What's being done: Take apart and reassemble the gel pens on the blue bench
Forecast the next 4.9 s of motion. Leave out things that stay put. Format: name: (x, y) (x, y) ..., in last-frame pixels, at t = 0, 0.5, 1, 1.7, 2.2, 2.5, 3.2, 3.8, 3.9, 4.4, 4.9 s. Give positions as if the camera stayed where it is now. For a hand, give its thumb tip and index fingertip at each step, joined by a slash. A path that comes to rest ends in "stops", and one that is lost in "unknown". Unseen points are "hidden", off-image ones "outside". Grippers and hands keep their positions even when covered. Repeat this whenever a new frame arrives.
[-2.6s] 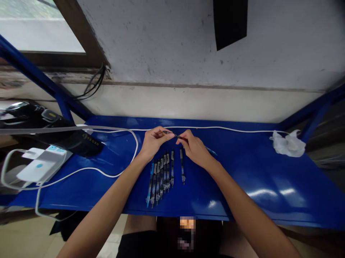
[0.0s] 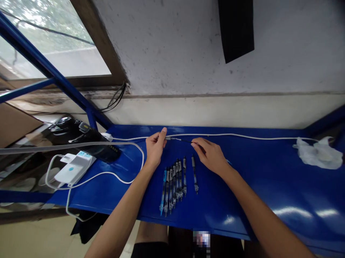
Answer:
black gel pen: (178, 139) (184, 144) (188, 145) (187, 144) (186, 144) (186, 144) (186, 144) (186, 144) (186, 144) (187, 144) (189, 145)
left hand: (166, 128)/(162, 145) (186, 143)/(182, 143) (188, 146)/(185, 142) (189, 147)/(185, 142) (189, 149)/(185, 143) (190, 149)/(184, 143) (189, 147)/(184, 143) (188, 147)/(184, 143) (188, 147)/(184, 143) (186, 147)/(184, 142) (186, 147)/(188, 144)
right hand: (193, 145)/(190, 144) (191, 147)/(189, 146) (190, 149)/(194, 148) (189, 148)/(190, 147) (190, 148)/(189, 147) (190, 148)/(189, 147) (191, 147)/(189, 147) (190, 147)/(191, 146) (190, 147)/(191, 147) (190, 147)/(190, 149) (190, 146)/(191, 152)

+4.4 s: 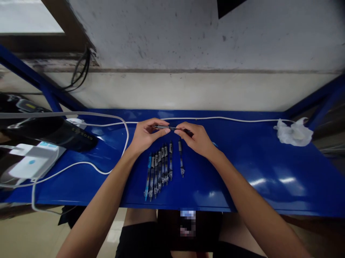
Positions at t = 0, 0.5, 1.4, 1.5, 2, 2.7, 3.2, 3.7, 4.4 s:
black gel pen: (172, 128) (175, 129) (184, 124) (190, 121) (212, 123) (215, 121) (211, 125) (185, 153) (181, 158)
light blue gel pen: (213, 143) (213, 143) (213, 143) (213, 143) (213, 143) (213, 143) (213, 143) (213, 143) (201, 127)
left hand: (171, 131)/(169, 126) (171, 131)/(174, 128) (169, 130)/(172, 120) (166, 125)/(168, 115) (159, 120)/(162, 118) (160, 120)/(163, 120) stops
right hand: (175, 131)/(176, 133) (176, 130)/(177, 136) (182, 123)/(184, 124) (193, 113)/(193, 117) (228, 108)/(225, 123) (233, 108)/(228, 122) (212, 122)/(201, 122) (180, 171)/(179, 149) (208, 133)/(208, 132)

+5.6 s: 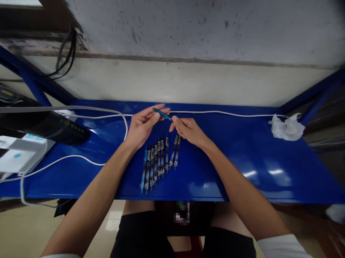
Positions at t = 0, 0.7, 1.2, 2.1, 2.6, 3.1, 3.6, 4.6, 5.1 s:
light blue gel pen: (168, 118) (169, 116) (169, 118) (168, 123) (169, 120) (162, 115) (154, 111) (160, 113) (167, 116)
left hand: (161, 115)/(164, 106) (162, 114)/(160, 113) (162, 114)/(159, 117) (158, 109)/(153, 135) (165, 117)/(163, 119) (151, 105)/(150, 119) (133, 98)/(136, 117) (148, 104)/(148, 115) (156, 108)/(157, 111)
right hand: (173, 116)/(172, 132) (175, 119)/(171, 120) (172, 122)/(171, 119) (171, 124)/(169, 124) (173, 123)/(168, 122) (174, 121)/(171, 121) (176, 120)/(173, 119) (176, 120)/(172, 120) (174, 123)/(175, 116)

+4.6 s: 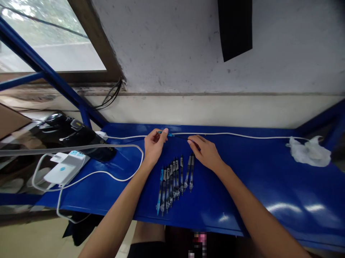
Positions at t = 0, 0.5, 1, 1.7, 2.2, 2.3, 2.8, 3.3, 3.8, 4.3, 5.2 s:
light blue gel pen: (176, 135) (182, 138) (182, 138) (184, 141) (182, 143) (183, 144) (181, 143) (183, 144) (182, 142) stops
left hand: (168, 129)/(166, 138) (174, 133)/(173, 134) (173, 132)/(173, 133) (181, 139)/(180, 136) (185, 146)/(182, 141) (185, 145)/(182, 142) (184, 145)/(183, 141) (184, 145)/(183, 142) (183, 144)/(182, 141) (182, 144)/(181, 141) (180, 141)/(178, 137)

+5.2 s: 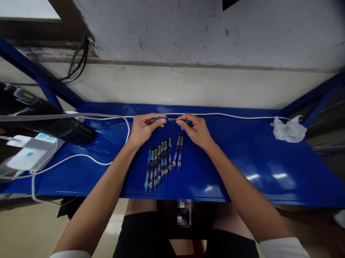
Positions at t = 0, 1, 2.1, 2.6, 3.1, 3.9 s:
light blue gel pen: (172, 120) (207, 124) (201, 134) (183, 148) (186, 145) (185, 145)
light blue gel pen: (148, 170) (148, 170) (148, 170) hidden hidden (159, 139)
bunch of black gel pens: (160, 162) (160, 162) (160, 162) (170, 156) (175, 149) (173, 146)
left hand: (167, 120)/(166, 117) (147, 104)/(152, 110) (155, 160)/(156, 141) (169, 177)/(169, 151) (174, 167)/(174, 144) (169, 167)/(177, 159)
right hand: (177, 121)/(177, 123) (225, 104)/(220, 121) (199, 136)/(192, 131) (176, 175)/(181, 152) (181, 169)/(184, 145) (182, 170)/(187, 150)

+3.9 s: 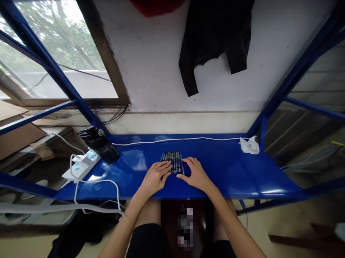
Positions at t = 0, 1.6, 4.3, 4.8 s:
right hand: (178, 175)/(181, 161) (193, 241)/(190, 228) (195, 228)/(193, 230) (195, 226)/(192, 229)

